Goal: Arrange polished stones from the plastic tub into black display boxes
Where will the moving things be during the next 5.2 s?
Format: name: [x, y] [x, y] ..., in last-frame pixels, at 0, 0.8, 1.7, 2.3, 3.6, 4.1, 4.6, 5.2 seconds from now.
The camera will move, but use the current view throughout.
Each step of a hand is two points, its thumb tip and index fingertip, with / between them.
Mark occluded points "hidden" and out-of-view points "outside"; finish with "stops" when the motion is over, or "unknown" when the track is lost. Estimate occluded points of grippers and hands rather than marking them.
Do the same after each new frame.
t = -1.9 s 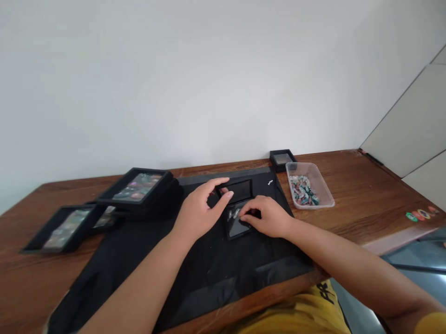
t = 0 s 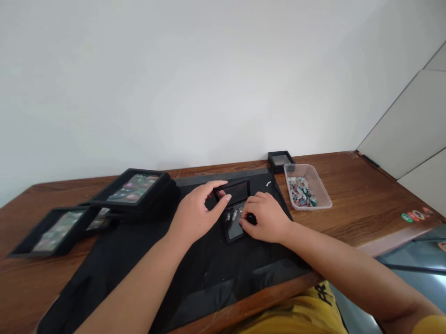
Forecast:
left hand: [226, 194]/[227, 183] [226, 194]/[228, 183] [217, 193]/[215, 208] [225, 199]/[220, 213] [251, 215]/[252, 208] [248, 213]/[249, 207] [248, 211]/[251, 205] [223, 194]/[228, 191]
right hand: [239, 221]/[244, 221] [230, 219]/[236, 213] [294, 191]/[293, 190] [298, 167]/[302, 171] [250, 216]/[256, 221] [251, 217]/[256, 217] [251, 212]/[250, 212] [241, 211]/[251, 214]

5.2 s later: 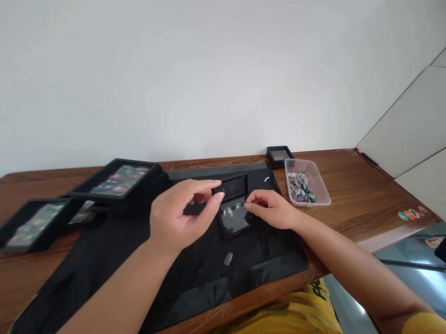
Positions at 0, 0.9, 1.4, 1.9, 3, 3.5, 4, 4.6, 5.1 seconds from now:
left hand: [219, 189]/[225, 186] [236, 200]/[227, 211] [236, 214]/[237, 207] [236, 213]/[238, 208] [241, 199]/[242, 196] [243, 201]/[244, 192] [243, 203]/[249, 194] [248, 207]/[243, 206] [249, 208]/[244, 207]
right hand: [238, 207]/[248, 210] [248, 201]/[249, 201] [246, 204]/[244, 203] [244, 202]/[246, 200] [243, 201]/[250, 206] [243, 199]/[249, 206] [245, 202]/[250, 206] [247, 197]/[252, 207] [249, 199]/[254, 208]

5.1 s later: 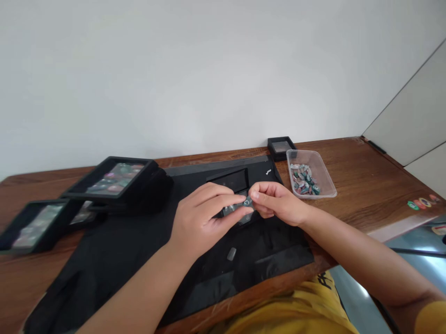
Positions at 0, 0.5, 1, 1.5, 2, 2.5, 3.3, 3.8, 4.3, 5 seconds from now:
translucent grey oblong stone: [231, 253] [231, 253] [231, 253] [231, 253] [231, 253] [231, 253] [230, 255] [228, 259] [233, 263] [244, 198]
left hand: [250, 203]/[245, 202] [239, 195]/[246, 192] [248, 202]/[247, 195] [248, 202]/[247, 196] [246, 202]/[245, 200] [245, 201]/[246, 200] [230, 193]/[220, 213] [215, 194]/[233, 208] [223, 196]/[234, 208] [227, 201]/[238, 189]
right hand: [249, 194]/[255, 202] [243, 206]/[249, 204] [246, 202]/[251, 204] [246, 191]/[247, 193] [248, 189]/[249, 192] [241, 202]/[247, 206] [230, 258]/[233, 253] [225, 268]/[233, 251] [240, 266]/[232, 263] [242, 203]/[249, 206]

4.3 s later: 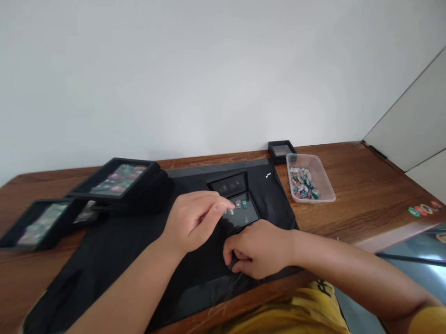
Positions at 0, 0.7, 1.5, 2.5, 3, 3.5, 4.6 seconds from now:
translucent grey oblong stone: [231, 266] [242, 202] [246, 202] [248, 202] [248, 202] hidden hidden
left hand: [222, 199]/[233, 211] [226, 204]/[237, 192] [248, 207]/[249, 200] [251, 204]/[252, 198] [249, 206]/[248, 198] [236, 213]/[237, 204] [230, 211]/[228, 207]
right hand: [237, 270]/[230, 266] [240, 207]/[247, 209] [246, 201]/[253, 211] [265, 172]/[264, 189] [259, 178]/[260, 194] [254, 193]/[260, 204] [249, 206]/[247, 200]

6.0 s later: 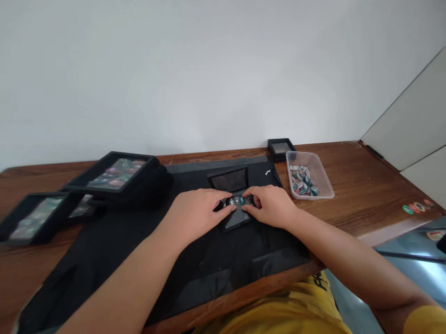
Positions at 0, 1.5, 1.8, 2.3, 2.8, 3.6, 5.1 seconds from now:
left hand: [231, 203]/[230, 199] [226, 204]/[225, 202] [230, 200]/[229, 197] [227, 203]/[227, 200] [222, 206]/[221, 205] [225, 204]/[223, 204] [234, 207]/[228, 202]

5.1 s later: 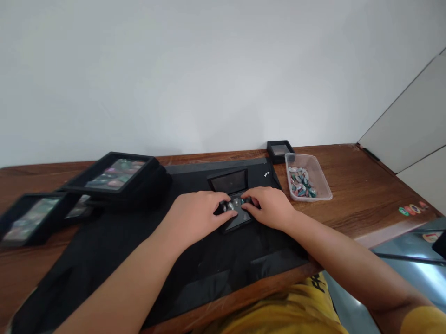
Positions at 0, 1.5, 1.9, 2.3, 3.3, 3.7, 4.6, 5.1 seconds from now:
dark teal glossy stone: hidden hidden hidden [292, 173] [245, 202] [239, 206] [224, 219] [226, 217]
left hand: [233, 209]/[227, 204] [236, 202]/[232, 202] [237, 205]/[234, 204] [239, 210]/[234, 206] [247, 205]/[241, 213] [242, 209]/[235, 220] [221, 224]/[207, 225] [224, 223]/[223, 215]
right hand: [244, 205]/[241, 200] [294, 179]/[290, 173] [294, 182]/[288, 179] [294, 175]/[291, 175] [248, 202]/[243, 205] [252, 193]/[248, 195] [245, 210]/[236, 213] [246, 211]/[237, 214]

